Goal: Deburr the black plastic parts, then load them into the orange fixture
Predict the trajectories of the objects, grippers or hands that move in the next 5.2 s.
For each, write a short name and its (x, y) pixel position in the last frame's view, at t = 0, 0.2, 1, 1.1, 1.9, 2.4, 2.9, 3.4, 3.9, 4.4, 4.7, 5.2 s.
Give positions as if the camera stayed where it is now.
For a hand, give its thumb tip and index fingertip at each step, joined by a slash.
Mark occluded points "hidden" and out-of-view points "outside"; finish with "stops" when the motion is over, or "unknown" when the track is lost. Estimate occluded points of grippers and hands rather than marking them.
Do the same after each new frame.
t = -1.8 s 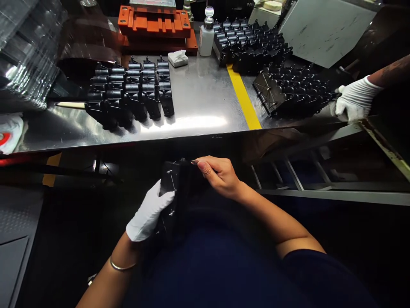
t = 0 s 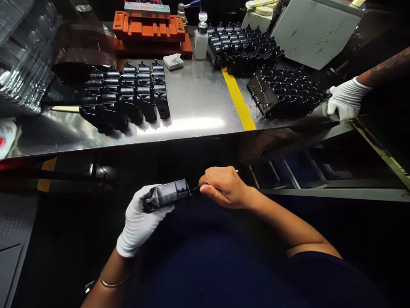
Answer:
black plastic housing: (168, 196) (167, 201) (171, 208) (171, 209) (174, 206) (176, 209) (176, 208) (174, 202) (155, 182) (165, 190) stops
thin deburring knife: (215, 181) (217, 182) (214, 190) (214, 189) (206, 184) (206, 192) (208, 188) (208, 189) (188, 193) (196, 184) (197, 184) (200, 184)
left hand: (170, 204)/(158, 189) (167, 207)/(162, 192) (166, 212)/(166, 200) (169, 212)/(166, 195) (173, 205)/(175, 199) (170, 212)/(176, 197) (172, 209)/(176, 197) (173, 207)/(173, 187) (158, 184)/(162, 177) (164, 188)/(168, 181) (164, 188)/(169, 181) (165, 194)/(168, 186)
right hand: (197, 193)/(206, 192) (198, 188)/(207, 193) (197, 208)/(221, 204) (197, 210)/(214, 202) (184, 220)/(200, 195) (190, 229)/(207, 203) (189, 225)/(205, 201) (191, 211)/(194, 198) (176, 190)/(178, 186) (185, 185)/(184, 184) (187, 184)/(184, 184) (191, 182)/(188, 183)

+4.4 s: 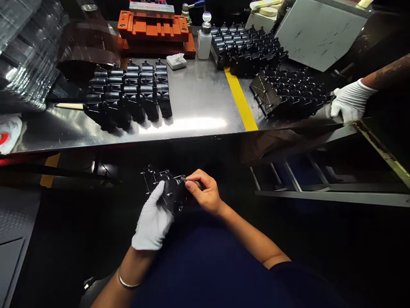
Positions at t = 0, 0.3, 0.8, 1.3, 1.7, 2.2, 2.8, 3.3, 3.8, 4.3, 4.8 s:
black plastic housing: (165, 188) (166, 188) (166, 191) (165, 189) (169, 205) (162, 190) (165, 193) (169, 194) (174, 177) (156, 185) (153, 188)
thin deburring knife: (195, 183) (197, 182) (200, 183) (196, 187) (199, 171) (204, 201) (204, 188) (206, 191) (219, 167) (203, 177) (202, 170)
left hand: (164, 186)/(169, 179) (164, 186)/(169, 179) (165, 192)/(168, 184) (164, 189)/(168, 182) (166, 203)/(169, 194) (168, 202)/(171, 185) (167, 194)/(174, 184) (166, 191)/(175, 188) (161, 197)/(162, 184) (161, 186)/(160, 175) (154, 192)/(146, 191)
right hand: (185, 183)/(184, 183) (187, 183)/(184, 182) (191, 181)/(188, 182) (186, 188)/(183, 188) (190, 172)/(189, 177) (184, 236)/(205, 214) (181, 210)/(201, 198) (194, 198)/(203, 198) (203, 177)/(203, 159) (188, 177)/(188, 182) (193, 170)/(191, 174)

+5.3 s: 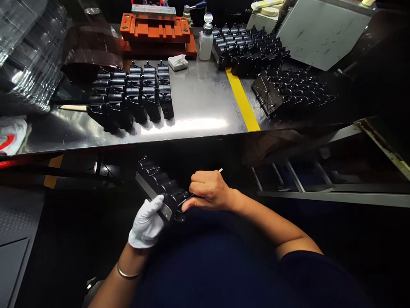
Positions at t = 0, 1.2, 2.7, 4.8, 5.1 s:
black plastic housing: (161, 190) (184, 204) (167, 192) (150, 190) (145, 190)
thin deburring knife: (202, 186) (217, 183) (206, 190) (205, 175) (213, 187)
left hand: (164, 196)/(157, 197) (175, 196)/(180, 186) (168, 193)/(167, 182) (170, 200)/(168, 191) (175, 207)/(173, 193)
right hand: (181, 212)/(199, 195) (207, 206)/(220, 205) (195, 191)/(189, 192) (197, 176)/(192, 172) (189, 186)/(191, 190)

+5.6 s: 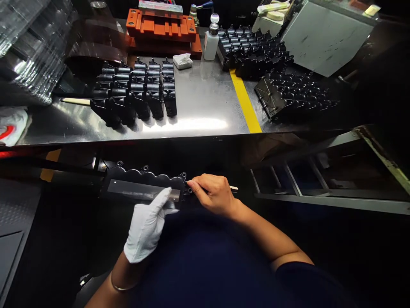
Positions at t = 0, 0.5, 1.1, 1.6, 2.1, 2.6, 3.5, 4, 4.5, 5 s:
black plastic housing: (146, 187) (164, 189) (167, 188) (163, 182) (176, 187) (181, 213) (180, 216) (182, 217) (182, 211) (181, 218)
thin deburring knife: (213, 186) (223, 185) (221, 180) (216, 187) (202, 185) (202, 191) (203, 199) (206, 197) (204, 197) (209, 200)
left hand: (177, 205)/(176, 191) (177, 192)/(180, 191) (176, 189)/(179, 182) (167, 182)/(172, 177) (170, 182)/(173, 185) (180, 193)/(180, 197) (178, 195)/(179, 199) (178, 198)/(180, 201) (175, 195)/(176, 197) (178, 197)/(178, 201)
right hand: (190, 183)/(191, 190) (202, 215)/(211, 213) (194, 200)/(208, 199) (197, 212)/(193, 193) (184, 195)/(182, 174) (195, 190)/(184, 186) (196, 201)/(183, 193) (196, 198)/(184, 194) (194, 193)/(194, 203) (195, 207)/(204, 217)

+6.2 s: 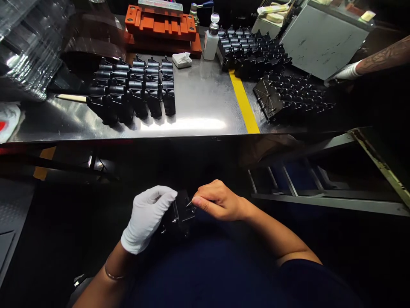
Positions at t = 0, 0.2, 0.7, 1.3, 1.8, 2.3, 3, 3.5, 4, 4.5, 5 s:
black plastic housing: (179, 214) (182, 214) (177, 207) (177, 202) (173, 201) (172, 203) (174, 197) (167, 183) (189, 92) (178, 85) (178, 85)
black plastic housing: (268, 98) (268, 98) (268, 98) (268, 98) (268, 98) (268, 98) (268, 98) (268, 98) (268, 98) (270, 100) (187, 149)
thin deburring knife: (204, 198) (213, 204) (206, 191) (207, 194) (211, 180) (205, 187) (214, 199) (207, 190) (210, 100) (306, 126) (215, 169)
left hand: (177, 193)/(175, 198) (178, 197)/(177, 202) (172, 187)/(172, 192) (171, 179)/(171, 187) (169, 171)/(173, 185) (167, 173)/(172, 184) (165, 178)/(165, 183) (152, 165)/(159, 171) (164, 164)/(166, 162) (171, 162)/(171, 162) (183, 147)/(180, 139)
right hand: (194, 202)/(204, 213) (201, 214)/(208, 222) (183, 217)/(205, 206) (187, 212)/(202, 210) (191, 180)/(193, 186) (189, 190)/(190, 198) (200, 205)/(202, 215) (178, 221)/(185, 195) (187, 92)/(193, 90) (279, 105)/(288, 100) (201, 168)/(202, 160)

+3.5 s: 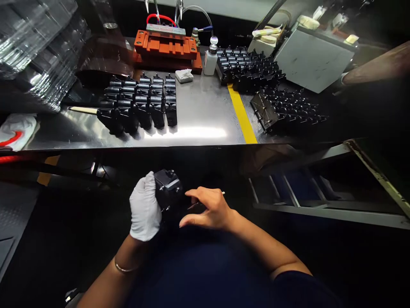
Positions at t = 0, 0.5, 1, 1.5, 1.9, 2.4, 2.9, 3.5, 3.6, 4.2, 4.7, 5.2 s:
black plastic housing: (168, 192) (190, 106) (180, 100) stops
black plastic housing: (264, 111) (264, 111) (266, 112) (188, 159) (183, 168) stops
thin deburring knife: (206, 199) (209, 113) (301, 137) (214, 179) (218, 146) (210, 145) (217, 145) (219, 154) (219, 152) (219, 155) (221, 155) (218, 160)
left hand: (154, 174)/(160, 180) (165, 173)/(167, 171) (171, 172)/(172, 171) (183, 157)/(181, 149) (175, 170)/(177, 168) (174, 170)/(177, 171) stops
right hand: (178, 230)/(184, 204) (189, 106)/(194, 104) (275, 118)/(283, 113) (201, 177)/(202, 170) (197, 139)/(199, 143) (193, 138)/(198, 143) (197, 142)/(201, 146) (198, 154)/(201, 157) (198, 154)/(202, 158) (197, 153)/(202, 158) (198, 152)/(201, 158) (199, 155)/(202, 161)

